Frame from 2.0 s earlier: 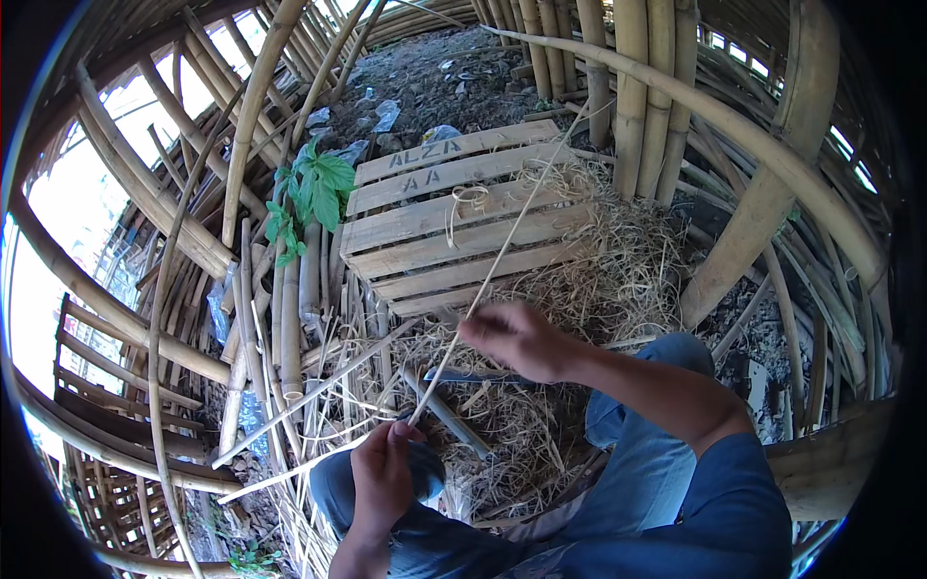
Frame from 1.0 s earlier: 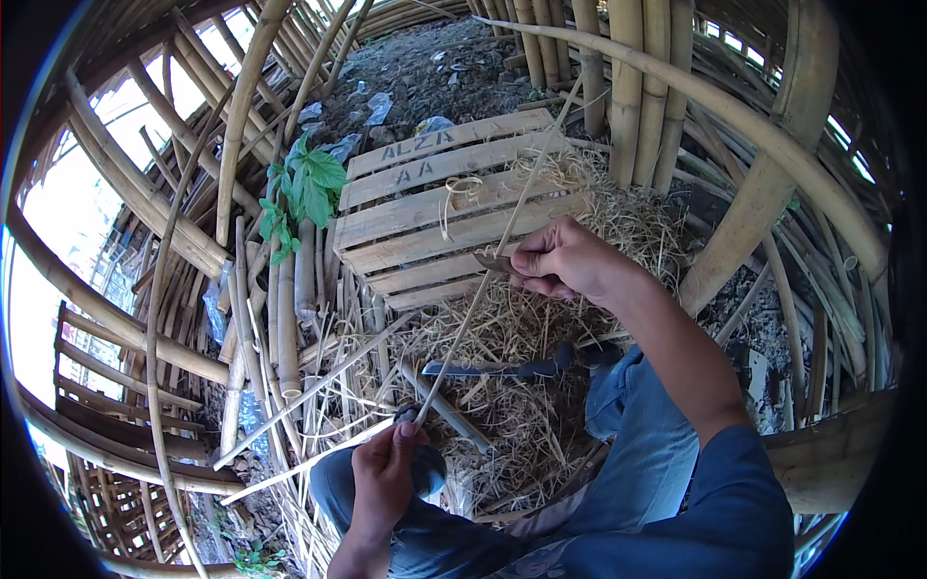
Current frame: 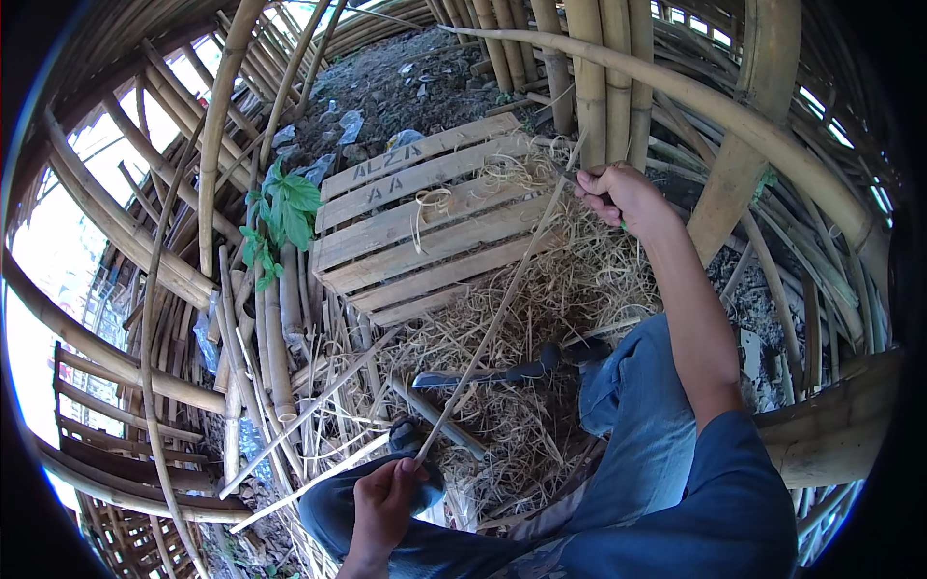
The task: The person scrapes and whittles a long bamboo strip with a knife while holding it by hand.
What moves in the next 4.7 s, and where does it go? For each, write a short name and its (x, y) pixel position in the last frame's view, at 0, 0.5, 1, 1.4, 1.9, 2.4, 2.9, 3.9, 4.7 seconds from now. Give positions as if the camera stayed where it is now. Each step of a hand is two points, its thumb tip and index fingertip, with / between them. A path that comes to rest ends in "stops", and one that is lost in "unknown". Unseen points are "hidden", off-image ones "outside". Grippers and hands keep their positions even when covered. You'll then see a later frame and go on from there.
long thin bamboo strip: (500, 314) (450, 299) (422, 344) (408, 353) (440, 362) (503, 359) (428, 337) (432, 343) (425, 337)
small knife with green handle: (589, 190) (637, 194) (445, 387) (442, 352) (511, 207) (614, 152) (494, 334) (485, 272) (477, 276)
left hand: (407, 460)/(426, 479) (373, 462)/(397, 481) (377, 427)/(408, 444) (377, 430)/(400, 449) (393, 456)/(405, 464) (405, 479)/(418, 490) (373, 447)/(397, 471) (374, 454)/(398, 483) (371, 446)/(398, 475)
right hand: (578, 178)/(584, 194) (621, 158)/(620, 176) (424, 397)/(445, 394) (422, 357)/(442, 355) (500, 204)/(518, 218) (606, 141)/(615, 159) (459, 317)/(473, 328) (469, 273)/(488, 286) (455, 287)/(478, 293)

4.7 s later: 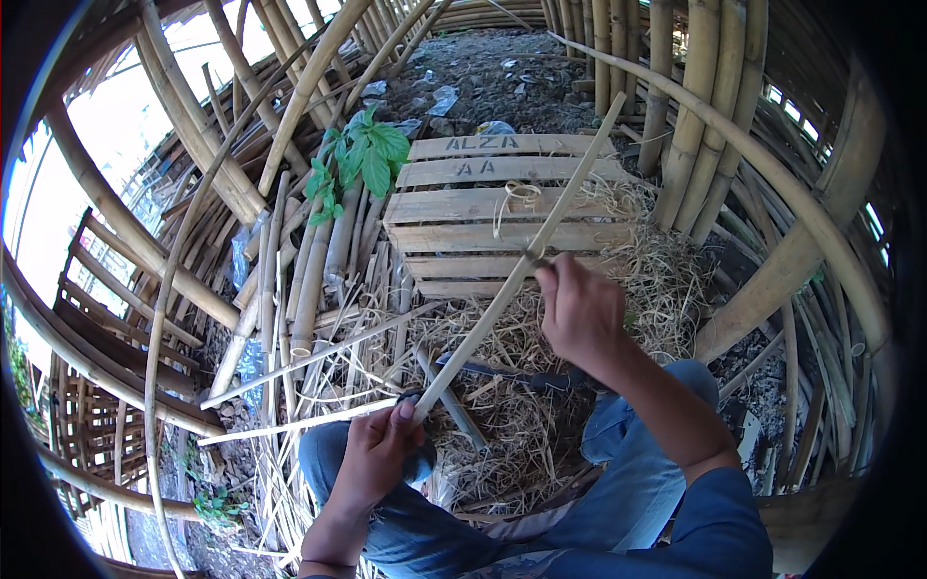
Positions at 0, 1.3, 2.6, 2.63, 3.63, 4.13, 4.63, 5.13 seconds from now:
long thin bamboo strip: (492, 313) (327, 407) (534, 298) (535, 301) (467, 290) (470, 291) (476, 291) (484, 297)
small knife with green handle: (558, 272) (655, 197) (589, 212) (596, 210) (494, 302) (488, 310) (491, 309) (517, 267)
left hand: (406, 402)/(418, 438) (303, 524)/(337, 549) (504, 352)/(525, 367) (505, 355)/(526, 370) (463, 333)/(479, 351) (464, 339)/(481, 362) (471, 341)/(485, 367) (474, 355)/(488, 380)
right hand: (537, 275)/(552, 288) (652, 187)/(651, 209) (567, 185)/(568, 199) (576, 178)/(574, 194) (479, 301)/(503, 304) (471, 312)/(499, 314) (475, 313)/(497, 314) (499, 267)/(521, 267)

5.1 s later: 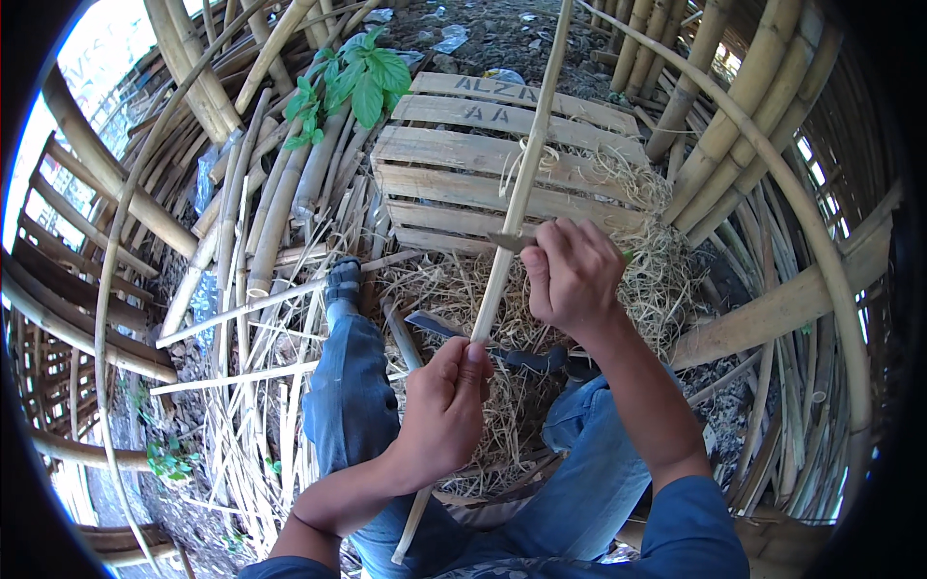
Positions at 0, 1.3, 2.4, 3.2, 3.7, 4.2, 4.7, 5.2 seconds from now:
small knife with green handle: (543, 246) (567, 211) (520, 269) (529, 275) (505, 320) (538, 259) (519, 296) (583, 211)
left hand: (477, 345)/(487, 375) (479, 367)/(485, 399) (467, 354)/(487, 365) (457, 371)/(463, 351) (452, 374)/(452, 344) (443, 373)/(444, 347) (445, 373)/(450, 349) (448, 379)/(452, 356)
right hand: (524, 243)/(546, 247) (567, 197)/(569, 214) (512, 262)/(530, 274) (501, 277)/(525, 276) (496, 290)/(517, 296) (508, 264)/(531, 275) (497, 285)/(519, 286) (541, 209)/(558, 223)

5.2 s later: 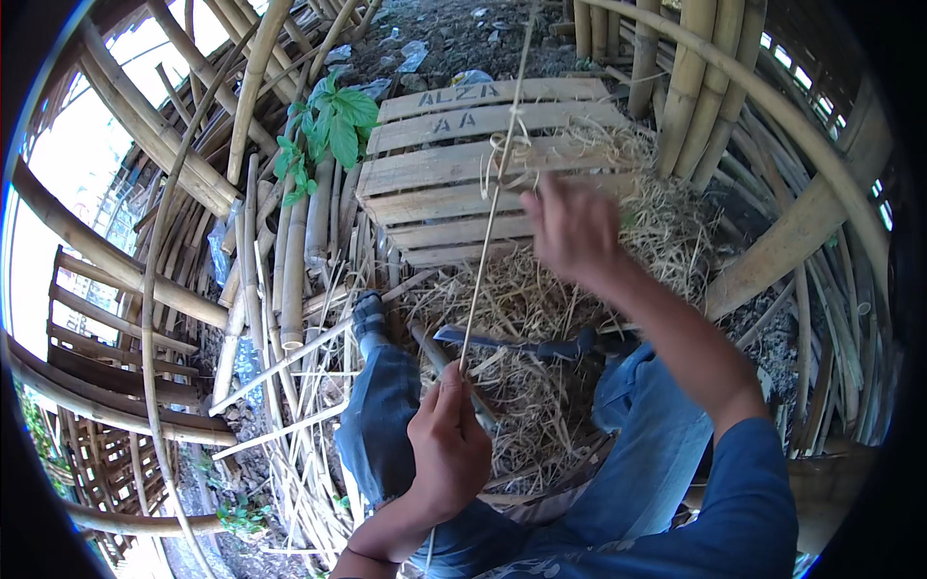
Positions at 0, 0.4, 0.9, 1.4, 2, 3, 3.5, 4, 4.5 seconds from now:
long thin bamboo strip: (479, 278) (487, 281) (484, 275) (502, 282) (508, 285) (529, 280) (529, 289) (463, 262) (493, 247)
small knife with green handle: (555, 195) (538, 221) (606, 209) (503, 342) (535, 315) (564, 237) (670, 166) (667, 259) (706, 277)
left hand: (461, 389)/(460, 367) (465, 392)/(465, 370) (465, 387)/(469, 362) (484, 390)/(489, 374) (481, 396)/(485, 372) (492, 397)/(495, 376) (490, 402)/(495, 382) (450, 372)/(460, 363) (472, 343)/(487, 341)
right hand: (511, 206)/(535, 214) (513, 210)/(535, 213) (577, 182)/(584, 205) (498, 343)/(497, 354) (537, 308)/(530, 316) (563, 226)/(563, 236) (636, 163)/(636, 178) (643, 219)/(632, 241) (696, 297)/(684, 298)

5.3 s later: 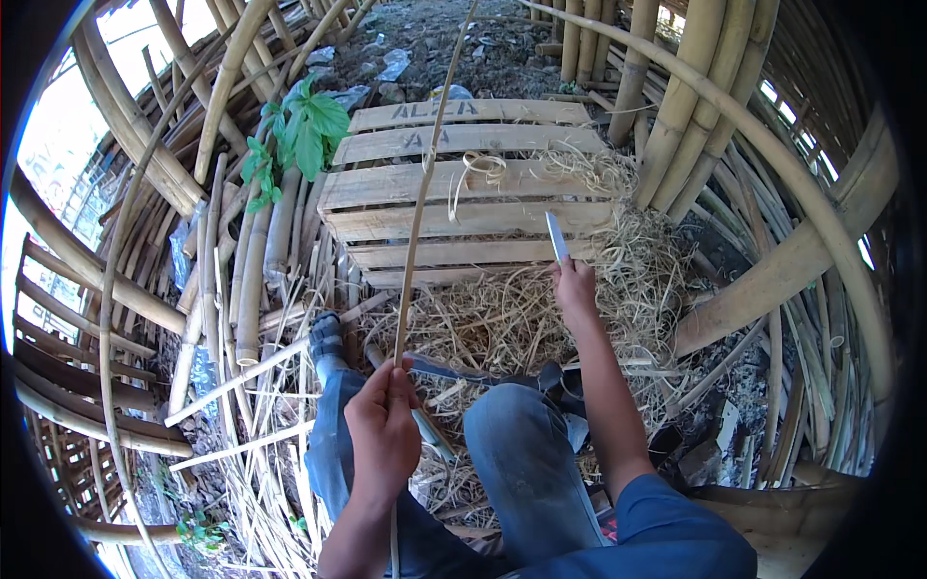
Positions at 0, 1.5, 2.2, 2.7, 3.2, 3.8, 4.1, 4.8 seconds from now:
long thin bamboo strip: (408, 275) (505, 450) (529, 430) (524, 433) (535, 429) (544, 445) (543, 500) (503, 507)
small knife with green handle: (565, 263) (665, 337) (553, 429) (557, 424) (572, 408) (614, 427) (600, 452) (596, 461)
left hand: (401, 375)/(414, 371) (472, 552)/(469, 552) (483, 545)/(484, 557) (477, 546)/(480, 563) (477, 536)/(482, 555) (481, 548)/(502, 565) (502, 559)/(520, 563) outside
right hand: (567, 256)/(559, 270) (638, 323)/(647, 347) (550, 419)/(556, 445) (545, 421)/(552, 446) (562, 399)/(570, 418) (600, 421)/(598, 434) (587, 418)/(584, 425) (598, 430)/(576, 436)

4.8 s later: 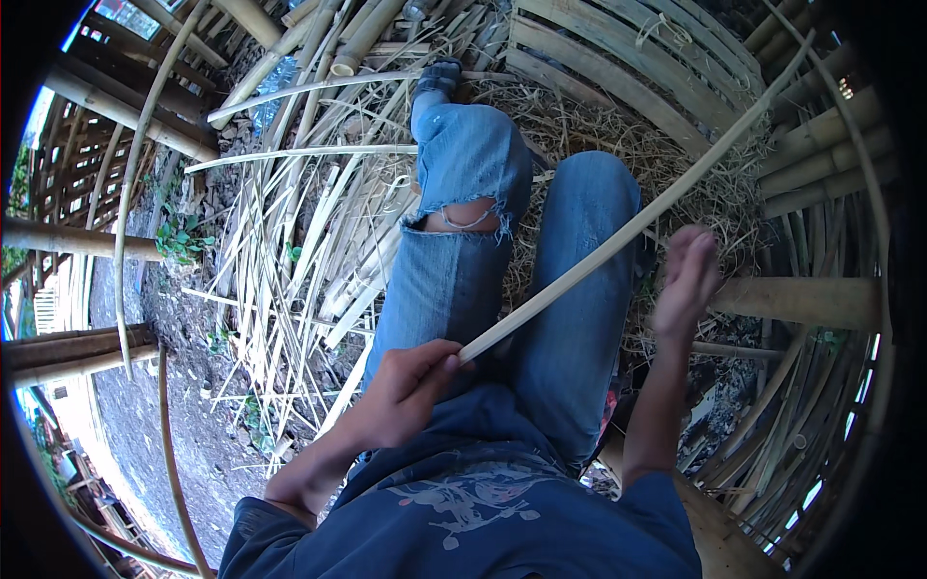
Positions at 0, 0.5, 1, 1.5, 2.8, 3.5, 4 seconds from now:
long thin bamboo strip: (579, 272) (593, 247) (606, 263) (608, 267) (640, 254) (636, 236) (635, 228)
small knife with green handle: (684, 275) (553, 328) (622, 278) (615, 295) (706, 243) (658, 266) (664, 265)
left hand: (452, 359)/(466, 367) (522, 329)/(534, 331) (532, 344)/(534, 368) (535, 346)/(534, 370) (509, 380)/(505, 406) (503, 366)/(499, 392) (498, 366)/(497, 391)
right hand: (708, 236)/(674, 242) (539, 333)/(567, 333) (615, 279)/(623, 295) (606, 297)/(613, 307) (703, 239)/(698, 255) (652, 260)/(659, 285) (663, 259)/(666, 283)

